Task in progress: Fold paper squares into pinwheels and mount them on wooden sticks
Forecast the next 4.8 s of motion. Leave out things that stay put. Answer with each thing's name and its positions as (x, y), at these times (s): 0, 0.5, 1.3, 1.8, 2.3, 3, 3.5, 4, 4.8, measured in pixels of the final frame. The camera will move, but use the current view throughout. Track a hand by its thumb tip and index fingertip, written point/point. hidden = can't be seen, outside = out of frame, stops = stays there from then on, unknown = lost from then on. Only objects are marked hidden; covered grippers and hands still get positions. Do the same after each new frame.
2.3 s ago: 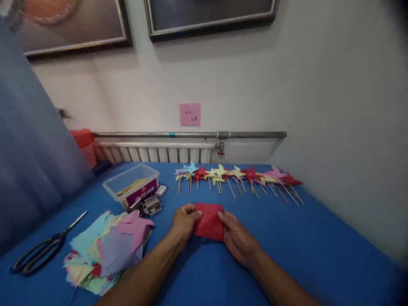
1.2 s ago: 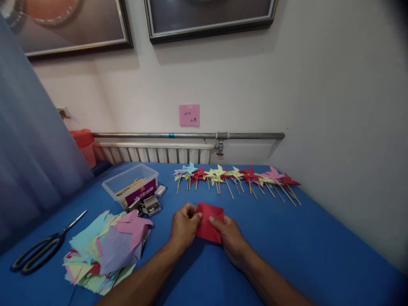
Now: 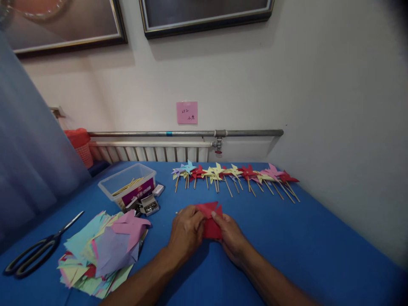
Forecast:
left hand: (201, 219)/(207, 221) (201, 216)/(206, 219) (204, 214)/(198, 217) (207, 215)/(199, 218) (207, 215)/(197, 218) (203, 218)/(197, 220) (203, 220)/(198, 221) (205, 219)/(198, 222) (208, 216)/(201, 222)
right hand: (210, 209)/(204, 214) (207, 214)/(203, 212) (206, 214)/(202, 212) (206, 215)/(202, 214) (205, 217)/(202, 216) (216, 207)/(209, 215) (206, 214)/(209, 214) (205, 216)/(208, 213) (207, 213)/(211, 213)

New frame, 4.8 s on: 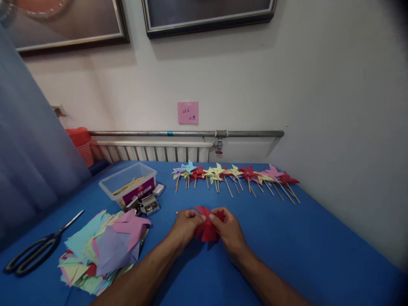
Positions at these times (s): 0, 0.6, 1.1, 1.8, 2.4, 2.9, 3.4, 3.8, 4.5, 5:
red paper pinwheel: (208, 224) (207, 225) (206, 225) (197, 218) (202, 226) (198, 217) (202, 222) stops
left hand: (209, 217)/(202, 223) (211, 220)/(200, 220) (207, 220)/(200, 219) (196, 215)/(192, 214) (204, 222)/(199, 220) (199, 213)/(193, 213) (203, 221)/(199, 219) (204, 220)/(200, 220) (202, 218)/(198, 218) (206, 220)/(198, 220)
right hand: (208, 213)/(212, 213) (207, 214)/(212, 213) (204, 218)/(208, 215) (206, 218)/(203, 216) (206, 217)/(205, 213) (210, 216)/(204, 213) (206, 217)/(202, 217) (205, 218)/(204, 206) (207, 218)/(205, 218) (205, 219)/(209, 223)

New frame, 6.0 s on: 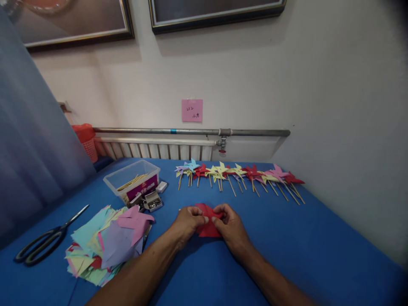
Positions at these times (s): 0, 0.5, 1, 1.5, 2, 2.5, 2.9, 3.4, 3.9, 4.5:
red paper pinwheel: (208, 221) (209, 221) (209, 223) (200, 211) (204, 211) (206, 215) (200, 211) (204, 210) (206, 212) (207, 213)
left hand: (211, 219)/(202, 218) (215, 218)/(201, 218) (214, 220)/(209, 219) (203, 209)/(198, 210) (208, 212)/(202, 213) (208, 212)/(201, 212) (204, 210)/(200, 210) (206, 214)/(203, 215) (209, 215)/(204, 215) (210, 214)/(203, 216)
right hand: (213, 217)/(214, 213) (211, 219)/(213, 214) (211, 219)/(212, 213) (205, 230)/(203, 214) (207, 215)/(208, 220) (213, 210)/(208, 214) (206, 224)/(203, 222) (210, 213)/(213, 221) (211, 217)/(214, 222) (210, 210)/(210, 209)

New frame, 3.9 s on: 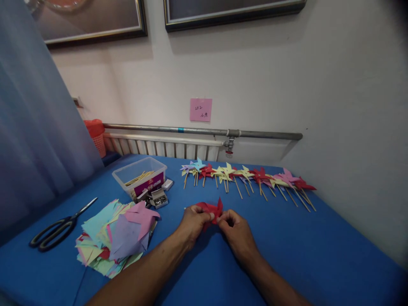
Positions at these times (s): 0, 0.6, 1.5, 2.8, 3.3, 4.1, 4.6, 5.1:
red paper pinwheel: (212, 212) (214, 213) (215, 216) (217, 216) stops
left hand: (216, 215)/(210, 215) (216, 214)/(209, 216) (215, 213)/(209, 216) (210, 209)/(206, 212) (182, 207)/(184, 209) (185, 205)/(183, 209) stops
right hand: (218, 218)/(220, 223) (217, 211)/(217, 209) (215, 214)/(213, 213) (216, 213)/(215, 211) stops

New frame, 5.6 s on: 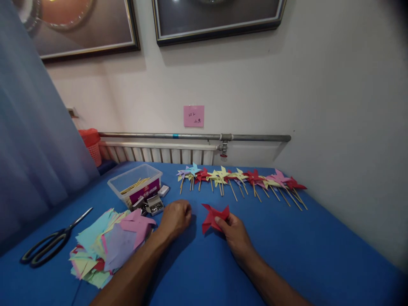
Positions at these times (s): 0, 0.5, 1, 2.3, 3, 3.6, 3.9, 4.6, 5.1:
small metal pin: (191, 213) (209, 221) (209, 221) (209, 221) hidden hidden hidden hidden hidden
left hand: (189, 212)/(191, 215) (207, 220)/(210, 225) (207, 221)/(209, 226) (205, 219)/(206, 224) (212, 218)/(205, 220) (214, 222)/(208, 223) (213, 221)/(207, 223) (177, 187)/(178, 192) unknown
right hand: (213, 215)/(212, 213) (211, 217)/(209, 215) stops

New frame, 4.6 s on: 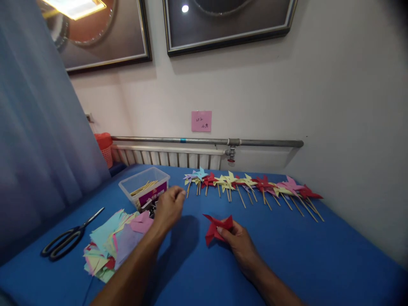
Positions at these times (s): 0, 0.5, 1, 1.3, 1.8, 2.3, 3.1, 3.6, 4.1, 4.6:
red paper pinwheel: (217, 229) (218, 228) (217, 228) (222, 226) (224, 212) (225, 217) stops
wooden stick: hidden hidden hidden (189, 193) (205, 213) (211, 221) (212, 225) stops
right hand: (216, 225)/(215, 223) (216, 225)/(216, 224) (217, 226)/(216, 224) (221, 222)/(221, 221) (220, 213)/(224, 214) (224, 216)/(225, 215) stops

